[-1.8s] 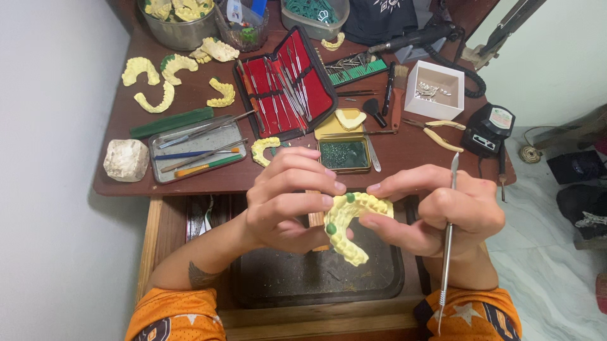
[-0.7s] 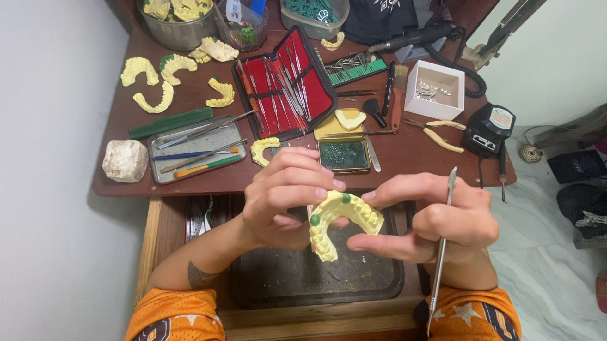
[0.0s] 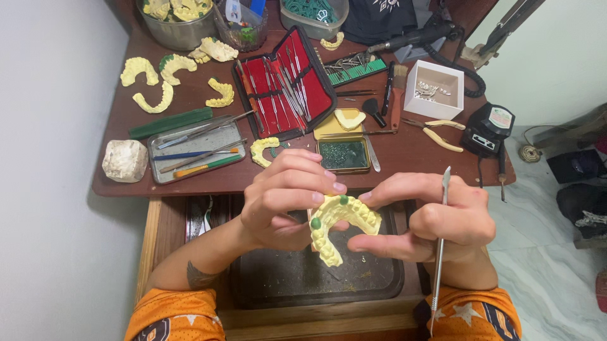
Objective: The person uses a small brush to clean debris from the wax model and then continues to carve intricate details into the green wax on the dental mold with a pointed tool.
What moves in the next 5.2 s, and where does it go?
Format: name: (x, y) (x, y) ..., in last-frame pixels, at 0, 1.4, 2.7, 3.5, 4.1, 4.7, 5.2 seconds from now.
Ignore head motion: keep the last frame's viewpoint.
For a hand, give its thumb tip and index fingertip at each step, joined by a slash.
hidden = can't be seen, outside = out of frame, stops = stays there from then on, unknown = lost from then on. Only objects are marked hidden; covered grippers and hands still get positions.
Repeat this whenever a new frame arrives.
yellow dental mold with two green wax teeth: (341, 218) (353, 202) (353, 183) (354, 196) (353, 192) (345, 193) (352, 195)
metal wax carving tool: (440, 248) (456, 258) (448, 235) (440, 233) (442, 223) (431, 221) (440, 227)
left hand: (340, 225)/(318, 203) (340, 213)/(321, 187) (306, 188)/(331, 187) (332, 212)/(334, 201) (340, 212)/(340, 196) (346, 218)/(334, 198) (342, 210)/(340, 195)
right hand: (349, 252)/(431, 235) (368, 227)/(430, 237) (376, 194)/(444, 213) (367, 210)/(424, 222) (368, 197)/(431, 212) (361, 198)/(419, 210) (368, 206)/(430, 214)

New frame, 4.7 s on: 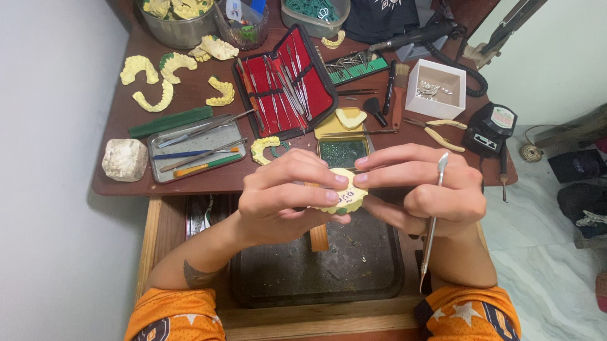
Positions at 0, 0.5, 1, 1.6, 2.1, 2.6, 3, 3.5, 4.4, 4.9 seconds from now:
metal wax carving tool: (432, 223) (441, 228) (446, 231) (448, 234) (449, 233) (448, 234) (447, 232) (447, 232) (444, 231) (431, 234)
left hand: (346, 219)/(334, 198) (342, 211)/(340, 195) (346, 212)/(341, 190) (345, 211)/(343, 193) (340, 201)/(342, 189) (336, 205)/(337, 194) (335, 204)/(336, 193) (337, 192)/(335, 187) (343, 208)/(336, 194) (342, 212)/(329, 198)
right hand: (362, 198)/(420, 211) (369, 207)/(431, 215) (370, 207)/(432, 219) (374, 205)/(438, 221) (372, 203)/(441, 221) (367, 206)/(436, 221) (369, 200)/(438, 220) (369, 203)/(437, 218) (357, 203)/(435, 217) (354, 197)/(415, 227)

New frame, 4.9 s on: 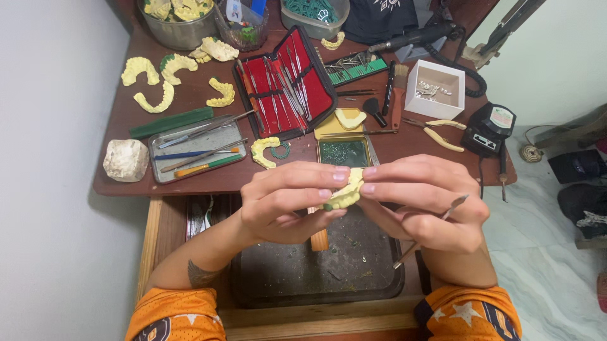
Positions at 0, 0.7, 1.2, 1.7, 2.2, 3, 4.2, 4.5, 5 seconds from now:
yellow dental mold with two green wax teeth: (346, 192) (344, 195) (345, 198) (347, 201) (349, 204) (339, 205) (354, 200) (356, 201) (356, 206)
metal wax carving tool: (430, 232) (428, 242) (431, 247) (434, 249) (438, 250) (442, 239) (445, 253) stops
left hand: (342, 211)/(329, 197) (336, 215)/(321, 200) (336, 218)/(321, 204) (338, 223)/(323, 209) (343, 223)/(326, 212) (333, 222)/(318, 199) (333, 210)/(328, 199) (334, 208)/(328, 196) (334, 213)/(329, 206)
right hand: (353, 196)/(414, 225) (352, 202)/(417, 231) (360, 208)/(421, 233) (364, 211)/(431, 243) (363, 214)/(436, 244) (356, 226)/(424, 224) (368, 220)/(431, 238) (367, 221)/(429, 237) (372, 225)/(432, 239)

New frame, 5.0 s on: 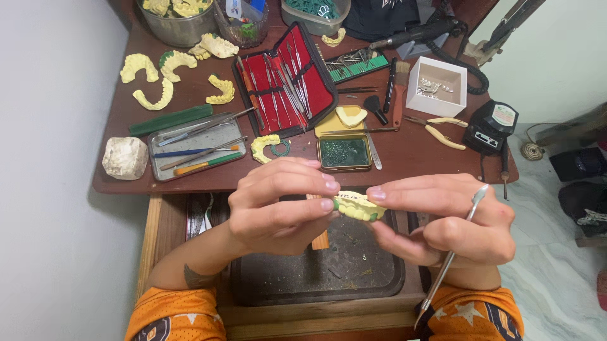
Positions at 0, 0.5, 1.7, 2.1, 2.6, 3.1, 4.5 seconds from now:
yellow dental mold with two green wax teeth: (358, 206) (361, 207) (361, 189) (360, 189) (356, 192) (356, 191) (351, 186)
metal wax carving tool: (451, 256) (455, 248) (453, 209) (452, 196) (441, 198) (445, 198) (458, 190)
left hand: (335, 213)/(329, 206) (342, 217)/(332, 213) (347, 211)/(338, 199) (347, 201)/(342, 175) (348, 198)/(340, 177) (348, 196)/(340, 177) (332, 170)/(335, 167)
right hand: (373, 225)/(434, 239) (374, 222)/(440, 230) (371, 191)/(432, 191) (364, 187)/(432, 180) (361, 183)/(417, 184) (361, 184)/(422, 186) (380, 192)/(435, 171)

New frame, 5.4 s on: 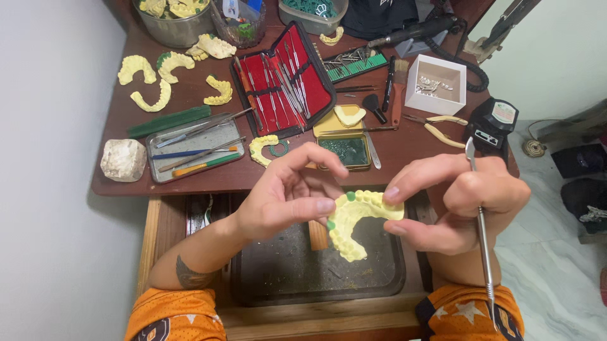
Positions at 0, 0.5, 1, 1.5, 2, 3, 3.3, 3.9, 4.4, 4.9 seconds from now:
yellow dental mold with two green wax teeth: (354, 215) (363, 228) (366, 219) (344, 183) (347, 187) (347, 200) (348, 200) (346, 197) (341, 192) (332, 180)
metal wax carving tool: (482, 229) (480, 216) (465, 205) (445, 228) (441, 231) (451, 245) (452, 245) (441, 249) (444, 243) (431, 217)
left hand: (333, 206)/(342, 176) (334, 215)/(344, 203) (341, 220)/(340, 202) (354, 212)/(337, 187) (354, 209)/(339, 194) (344, 219)/(336, 210) (343, 218)/(337, 212) (343, 217)/(337, 206) (353, 220)/(335, 199) (331, 202)/(303, 134)
right hand: (385, 230)/(461, 216) (394, 215)/(455, 200) (386, 200)/(441, 191) (356, 207)/(430, 206) (359, 206)/(426, 211) (363, 224)/(436, 230) (363, 225)/(436, 230) (359, 219)/(425, 229) (359, 212)/(430, 228) (361, 185)/(418, 195)

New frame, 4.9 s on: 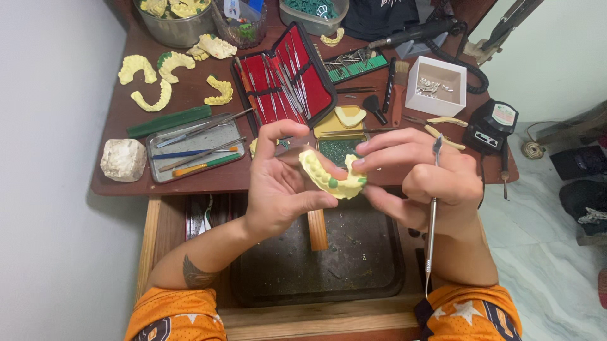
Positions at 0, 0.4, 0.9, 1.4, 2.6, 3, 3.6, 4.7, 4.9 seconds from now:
yellow dental mold with two green wax teeth: (334, 180) (339, 186) (346, 191) (350, 191) (353, 199) (353, 201) (350, 205) (344, 204) (337, 211)
metal wax carving tool: (432, 218) (441, 212) (447, 213) (440, 206) (445, 212) (448, 215) (453, 226) (435, 278) (451, 278)
left hand: (332, 203)/(305, 135) (339, 212)/(313, 167) (337, 195)/(322, 181) (338, 200)/(328, 189) (337, 201)/(330, 196) (335, 205)/(331, 197) (326, 200)/(331, 200) (325, 211)/(325, 203) (344, 215)/(314, 197)
right hand: (363, 185)/(419, 196) (371, 174)/(432, 194) (374, 180)/(433, 194) (369, 177)/(417, 187) (379, 184)/(434, 193) (379, 183)/(435, 196) (383, 193)/(443, 213) (357, 232)/(420, 264) (361, 254)/(425, 262)

